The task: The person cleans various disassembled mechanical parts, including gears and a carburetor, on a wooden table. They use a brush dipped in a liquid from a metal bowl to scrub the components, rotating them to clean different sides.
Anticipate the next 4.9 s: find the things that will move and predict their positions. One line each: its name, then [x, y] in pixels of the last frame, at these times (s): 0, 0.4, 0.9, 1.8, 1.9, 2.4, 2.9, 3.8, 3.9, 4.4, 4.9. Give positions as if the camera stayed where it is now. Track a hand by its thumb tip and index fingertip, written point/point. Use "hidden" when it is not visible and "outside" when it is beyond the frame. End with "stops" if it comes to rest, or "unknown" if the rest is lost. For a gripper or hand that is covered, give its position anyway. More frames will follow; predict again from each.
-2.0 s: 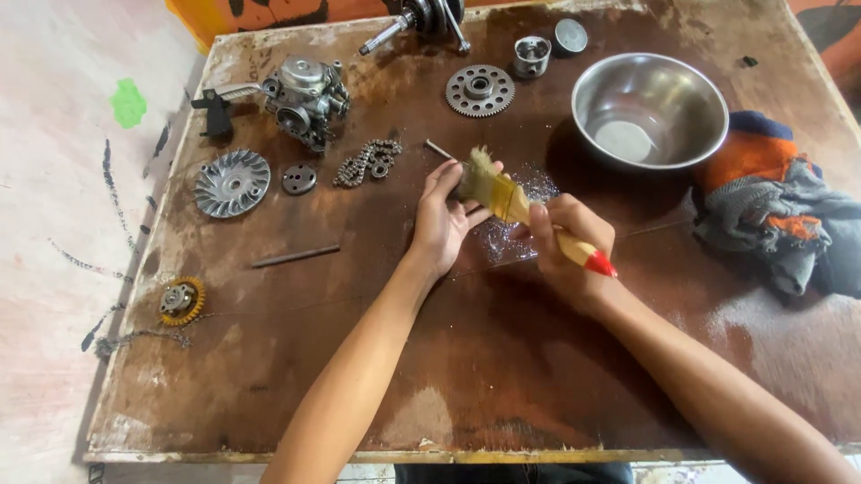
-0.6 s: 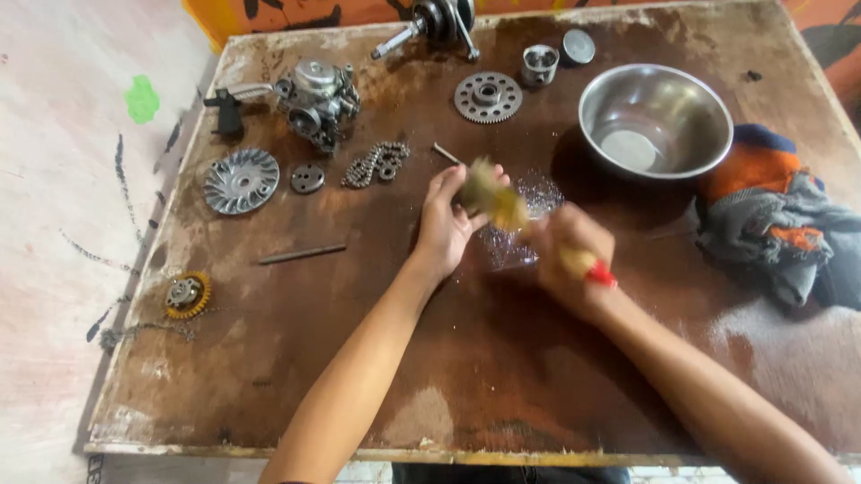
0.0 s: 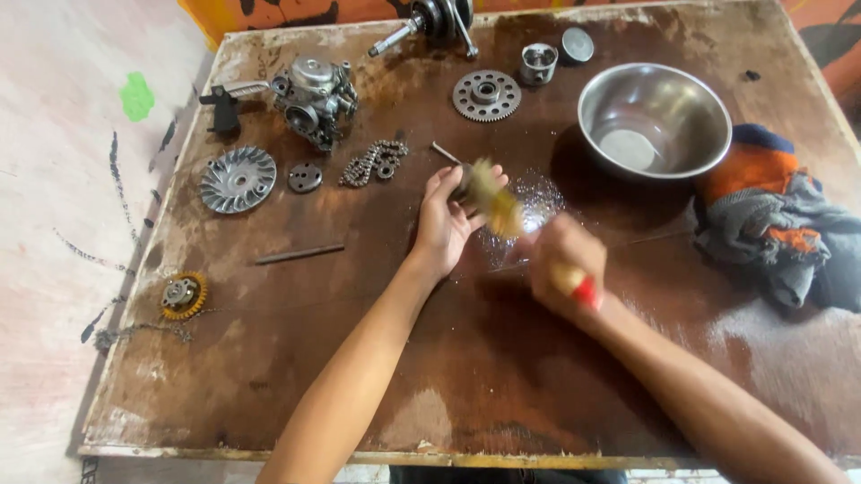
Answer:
paintbrush with red-tipped wooden handle: [527, 235] [542, 215] [542, 218] [549, 218] [531, 240] [520, 264] [515, 264] [531, 250] [530, 251] [517, 264] [592, 158]
small thick metal disc with center hole: [461, 187] [463, 176] [463, 177] [461, 184] [464, 191] [472, 207] [475, 209] [455, 197] [457, 202] [458, 190] [468, 169]
left hand: [456, 168]/[456, 169] [456, 169]/[453, 169] [458, 172]/[454, 167] [456, 169]/[460, 166] [458, 174]/[467, 171] [445, 166]/[473, 168] [440, 161]/[480, 157] [449, 174]/[446, 160] [447, 173]/[445, 159] [448, 171]/[446, 167] [488, 174]/[464, 147]
right hand: [540, 214]/[553, 238] [530, 230]/[541, 249] [541, 216]/[544, 229] [533, 232]/[550, 257] [545, 216]/[549, 233] [539, 238]/[544, 252] [512, 256]/[523, 265] [537, 227]/[548, 245] [518, 246]/[532, 266] [511, 267]/[527, 282] [546, 140]/[536, 150]

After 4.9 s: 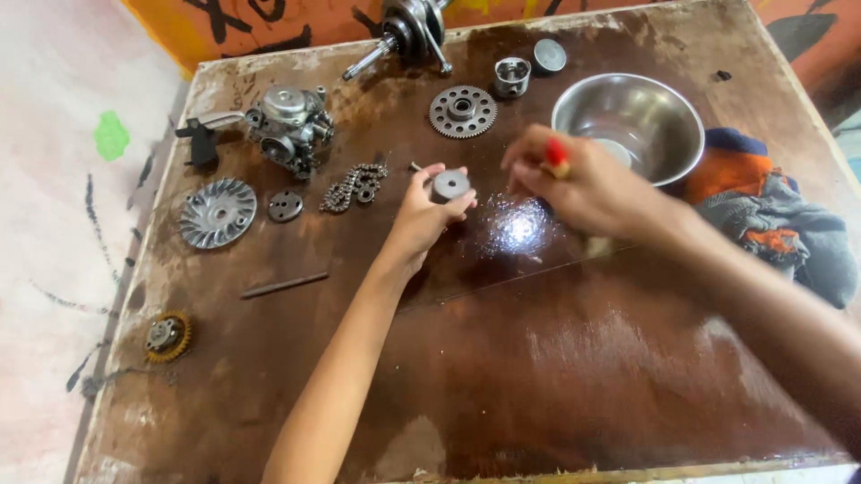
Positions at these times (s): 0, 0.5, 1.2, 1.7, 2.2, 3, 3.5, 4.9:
paintbrush with red-tipped wooden handle: [565, 177] [562, 12] [540, 43] [417, 52] [372, 148] [310, 254] [678, 125] [521, 256]
small thick metal disc with center hole: [451, 186] [497, 38] hidden hidden hidden [504, 60] stops
yellow gear with metal hub: [167, 336] [167, 336] [167, 336] [167, 336] [167, 336] [168, 310] [457, 224] [438, 213]
left hand: [469, 193]/[444, 166] [520, 53]/[492, 17] [508, 62]/[498, 52] [446, 60]/[449, 56] [304, 225]/[294, 199] [214, 306]/[168, 283] [492, 237]/[475, 206] [421, 194]/[452, 176]
right hand: [519, 163]/[511, 172] [514, 25]/[518, 44] [529, 62]/[524, 60] [464, 18]/[470, 16] [335, 95]/[366, 141] [307, 222]/[318, 241] [671, 98]/[689, 110] [533, 240]/[546, 257]

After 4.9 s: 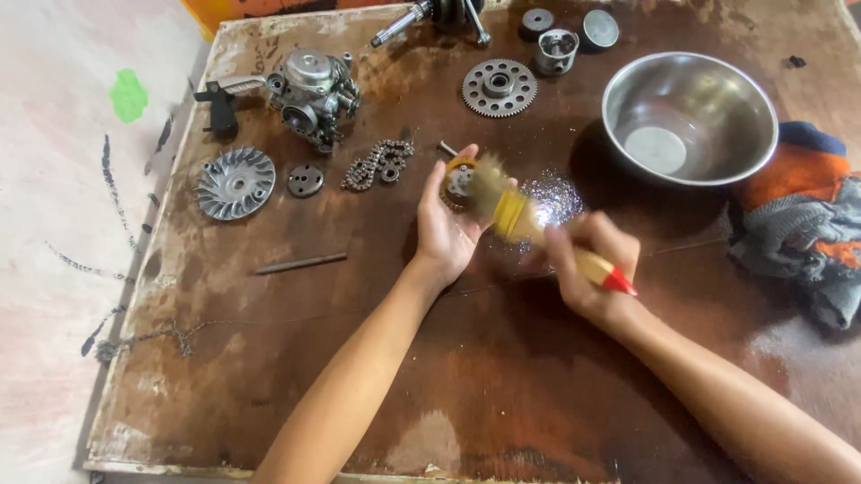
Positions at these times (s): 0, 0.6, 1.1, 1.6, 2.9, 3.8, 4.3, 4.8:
paintbrush with red-tipped wooden handle: [549, 235] [558, 219] [559, 212] [560, 218] [544, 247] [545, 258] [548, 254] [565, 227]
yellow gear with metal hub: [461, 184] [469, 182] [476, 182] [480, 191] [480, 192] [468, 187] stops
right hand: [563, 218]/[576, 237] [561, 222]/[566, 240] [563, 221]/[568, 237] [569, 226]/[571, 244] [549, 243]/[556, 251] [562, 241]/[570, 263] [555, 238]/[570, 260] [569, 228]/[576, 241]

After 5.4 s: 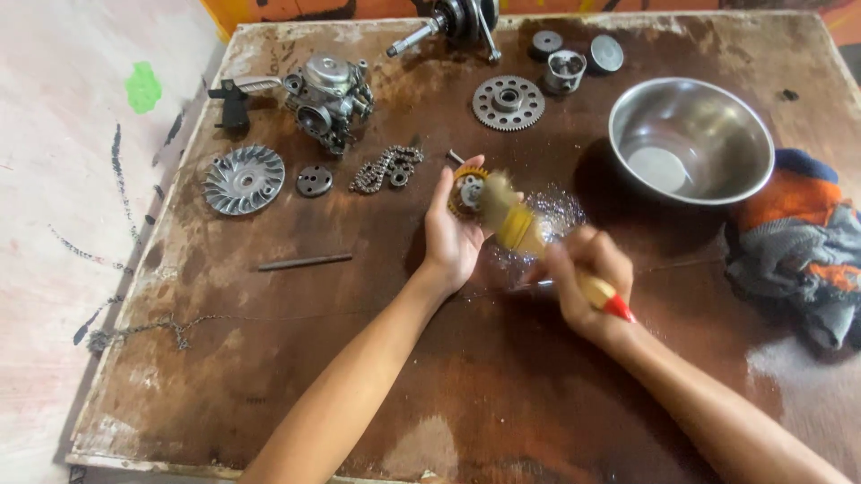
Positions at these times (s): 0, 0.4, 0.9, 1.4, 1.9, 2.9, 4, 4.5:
paintbrush with red-tipped wooden handle: [552, 251] [556, 245] [564, 234] [588, 232] [582, 233] [584, 222] [560, 255] [551, 267]
right hand: [563, 240]/[581, 262] [554, 245]/[566, 256] [553, 229]/[564, 230] [569, 221]/[586, 231] [558, 225]/[576, 231] [568, 208]/[583, 216] [556, 231]/[572, 238] [550, 236]/[568, 243]

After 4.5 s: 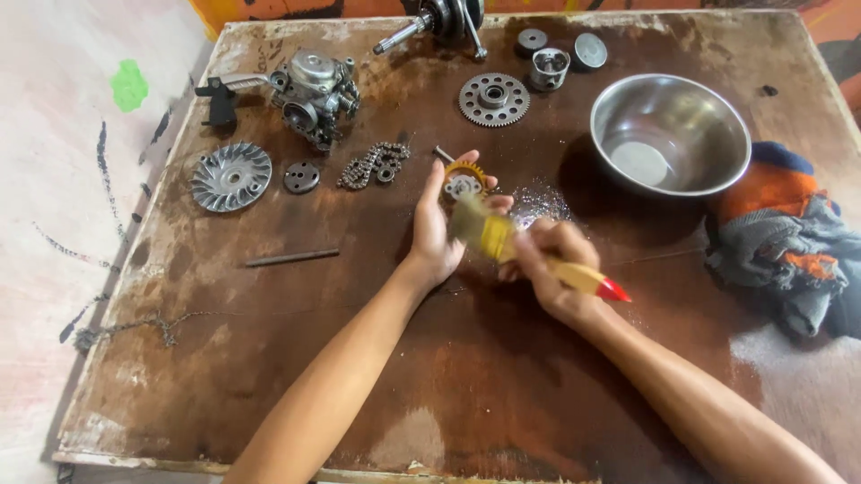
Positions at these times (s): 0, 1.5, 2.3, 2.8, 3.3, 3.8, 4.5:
paintbrush with red-tipped wooden handle: [535, 257] [557, 229] [558, 225] [550, 235] [542, 243] [547, 247] [530, 269]
right hand: [533, 226]/[552, 233] [547, 211]/[564, 217] [543, 223]/[560, 228] [532, 229]/[550, 234] [531, 229]/[547, 234] [542, 222]/[560, 231] [522, 245]/[537, 252]

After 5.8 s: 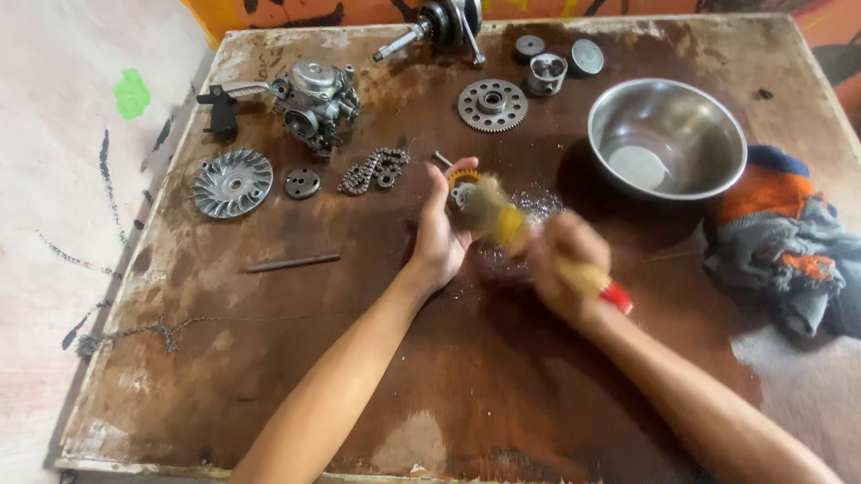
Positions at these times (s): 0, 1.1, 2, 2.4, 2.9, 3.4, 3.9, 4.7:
paintbrush with red-tipped wooden handle: [543, 250] [593, 231] [590, 167] [552, 230] [538, 242] [539, 235] [540, 239] [528, 281]
right hand: [525, 232]/[537, 247] [572, 217]/[584, 226] [568, 144]/[586, 161] [540, 213]/[557, 230] [528, 220]/[538, 234] [531, 217]/[545, 236] [530, 220]/[536, 239] [507, 260]/[517, 267]

